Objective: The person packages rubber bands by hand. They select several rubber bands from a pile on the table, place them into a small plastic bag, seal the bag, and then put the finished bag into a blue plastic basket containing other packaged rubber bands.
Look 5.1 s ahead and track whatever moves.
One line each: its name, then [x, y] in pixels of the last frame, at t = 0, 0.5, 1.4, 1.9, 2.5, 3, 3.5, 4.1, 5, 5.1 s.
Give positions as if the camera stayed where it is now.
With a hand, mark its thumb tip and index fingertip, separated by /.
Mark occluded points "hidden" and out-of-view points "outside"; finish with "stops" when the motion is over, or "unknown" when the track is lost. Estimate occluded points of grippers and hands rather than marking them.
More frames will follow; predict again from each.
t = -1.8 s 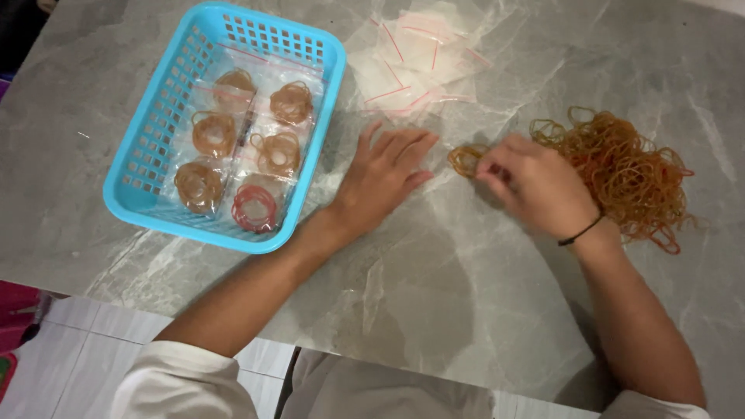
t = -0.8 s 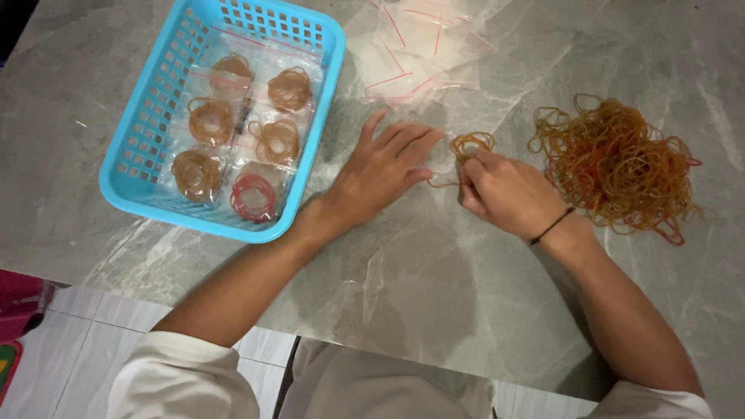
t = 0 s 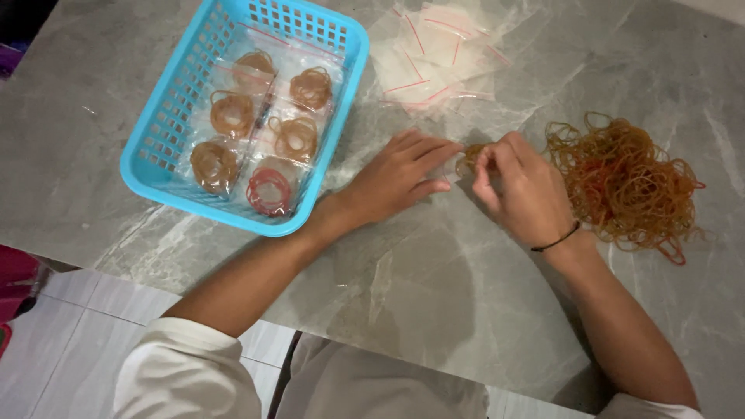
tan rubber band: hidden hidden hidden hidden hidden [497, 139] [458, 190] [446, 188] [459, 166] hidden
left hand: [453, 186]/[460, 147] [451, 183]/[460, 146] [454, 182]/[466, 148] [452, 177]/[466, 144] [446, 174]/[456, 140] [447, 173]/[457, 139] [439, 161]/[445, 124] [442, 163]/[447, 126] [448, 177]/[458, 140] [452, 183]/[463, 147]
right hand: [478, 168]/[484, 163] [468, 174]/[473, 170] [455, 186]/[448, 171] [461, 182]/[454, 166] [509, 156]/[512, 143] [520, 139]/[516, 131] [471, 179]/[465, 173] [456, 209]/[456, 194] [468, 170]/[466, 164] [461, 172]/[458, 165]

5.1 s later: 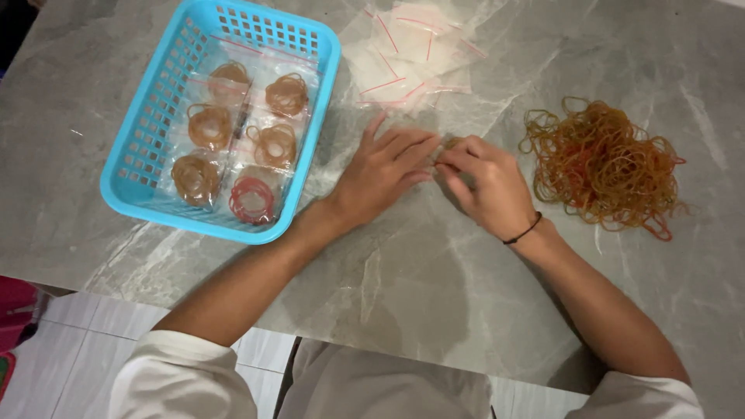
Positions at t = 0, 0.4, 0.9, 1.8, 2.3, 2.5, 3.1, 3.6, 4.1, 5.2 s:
tan rubber band: hidden hidden hidden hidden hidden [461, 150] [465, 145] [461, 152] [455, 164] [451, 165]
left hand: [434, 177]/[441, 141] [436, 179]/[443, 143] [430, 170]/[436, 136] [428, 165]/[436, 133] [423, 164]/[432, 130] [422, 164]/[433, 131] [423, 165]/[434, 131] [420, 159]/[429, 125] [419, 159]/[427, 124] [428, 170]/[435, 134]
right hand: [441, 166]/[438, 159] [438, 163]/[435, 155] [448, 164]/[440, 147] [470, 155]/[453, 143] [472, 162]/[475, 161] [478, 158]/[485, 153] [484, 147]/[487, 144] [476, 148]/[479, 146] [467, 160]/[477, 158] [474, 173]/[481, 167]

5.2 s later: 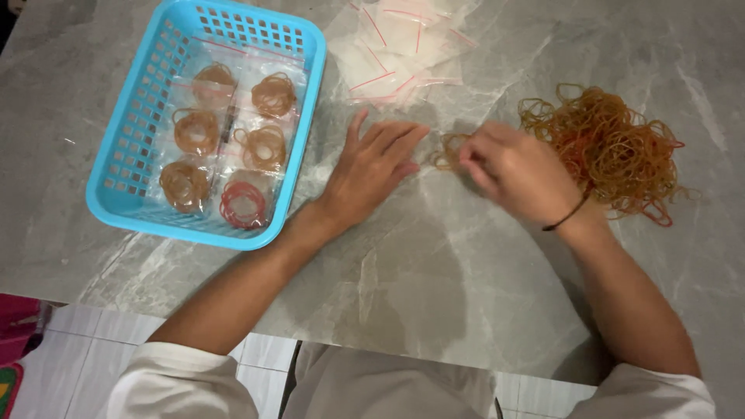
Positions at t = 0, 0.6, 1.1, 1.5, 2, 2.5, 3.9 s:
left hand: [420, 167]/[425, 130] [428, 175]/[437, 141] [424, 164]/[429, 131] [426, 166]/[435, 135] [430, 177]/[437, 136] [424, 172]/[433, 131] [425, 171]/[434, 139]
right hand: [467, 168]/[473, 162] [437, 164]/[440, 157] [442, 154]/[433, 143] [435, 179]/[423, 158] [433, 176]/[424, 160] [437, 176]/[424, 162] [470, 178]/[477, 169]

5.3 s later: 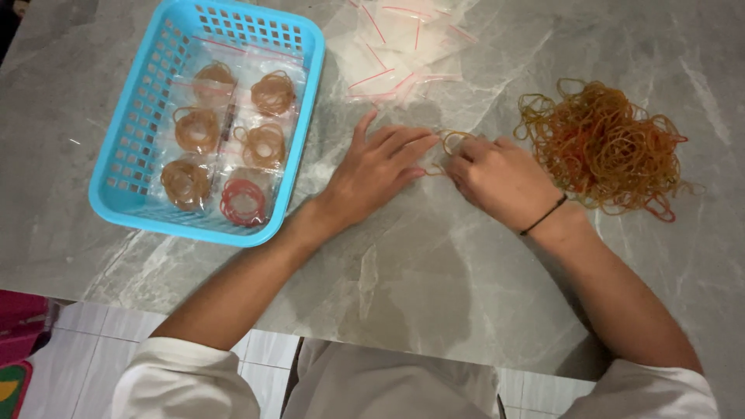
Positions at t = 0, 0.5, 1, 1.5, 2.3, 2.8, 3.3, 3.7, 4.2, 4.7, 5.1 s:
tan rubber band: [435, 170] [446, 152] hidden hidden hidden hidden hidden hidden hidden hidden hidden
tan rubber band: hidden hidden hidden hidden hidden [450, 136] [449, 138] [456, 141] [435, 166] stops
left hand: [427, 171]/[437, 139] [429, 173]/[435, 133] [429, 171]/[439, 134] [425, 164]/[432, 130] [426, 166]/[434, 128] [420, 159]/[431, 123] [422, 161]/[431, 126] [415, 154]/[424, 120] [414, 152]/[422, 117] [415, 153]/[425, 121] [419, 159]/[428, 125]
right hand: [454, 178]/[463, 176] [469, 157]/[478, 150] [429, 160]/[433, 154] [442, 158]/[428, 147] [431, 171]/[422, 146] [480, 136]/[457, 121] [466, 140]/[472, 137] [468, 140]/[471, 138] [447, 171]/[455, 162] [451, 174]/[458, 166] [456, 169]/[464, 164]

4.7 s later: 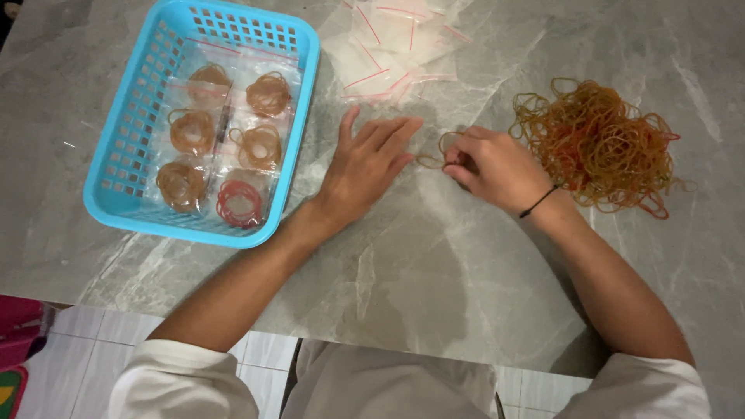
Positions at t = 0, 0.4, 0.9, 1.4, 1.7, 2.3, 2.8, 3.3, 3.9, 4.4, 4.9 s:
tan rubber band: [451, 144] [451, 144] hidden hidden hidden hidden [452, 144] [448, 136] [428, 158] hidden hidden
left hand: [411, 153]/[420, 121] [415, 159]/[423, 126] [418, 164]/[427, 127] [417, 163]/[426, 124] [421, 169]/[430, 128] [418, 164]/[426, 127] [418, 161]/[428, 124] [418, 165]/[427, 126] [424, 174]/[434, 135] [424, 169]/[433, 136] [418, 163]/[426, 128]
right hand: [447, 173]/[453, 166] [451, 169]/[460, 164] [443, 151]/[450, 147] [434, 149]/[440, 146] [422, 158]/[426, 153] [442, 169]/[411, 156] [467, 155]/[468, 138] [469, 140]/[479, 134] [443, 161]/[453, 157] [424, 156]/[425, 155] [429, 154]/[419, 136]

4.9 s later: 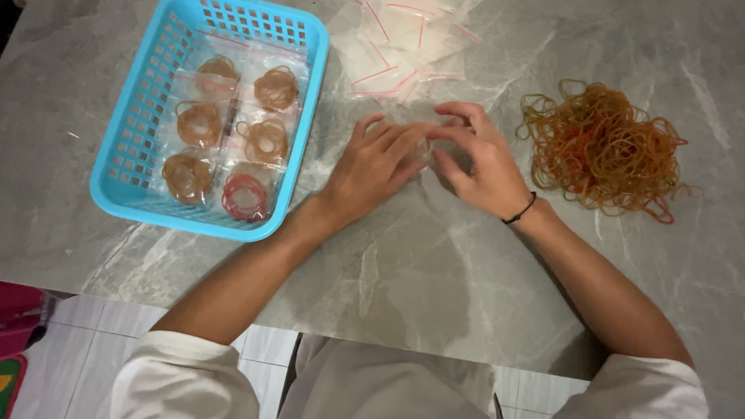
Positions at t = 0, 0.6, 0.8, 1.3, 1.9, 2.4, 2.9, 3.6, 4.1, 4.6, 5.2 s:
small clear zip bag: [424, 150] [425, 153] [426, 156] [425, 157] [428, 141] [425, 160] [434, 158] [433, 155] [426, 158] [429, 161] [438, 160]
left hand: [424, 161]/[434, 126] [427, 160]/[438, 129] [428, 163]/[438, 129] [429, 165]/[439, 128] [421, 146]/[420, 108] [421, 134]/[430, 128] [422, 132]/[425, 127] [431, 143]/[431, 132] [423, 135]/[429, 132] [425, 132]/[426, 127] [429, 129]/[428, 126]
right hand: [436, 152]/[427, 134] [434, 171]/[424, 148] [435, 169]/[427, 150] [437, 171]/[426, 156] [462, 156]/[434, 138] [447, 168]/[438, 149] [453, 148]/[444, 135] [465, 151]/[456, 136] [459, 155]/[448, 139] [458, 151]/[445, 145] [460, 139]/[461, 131]

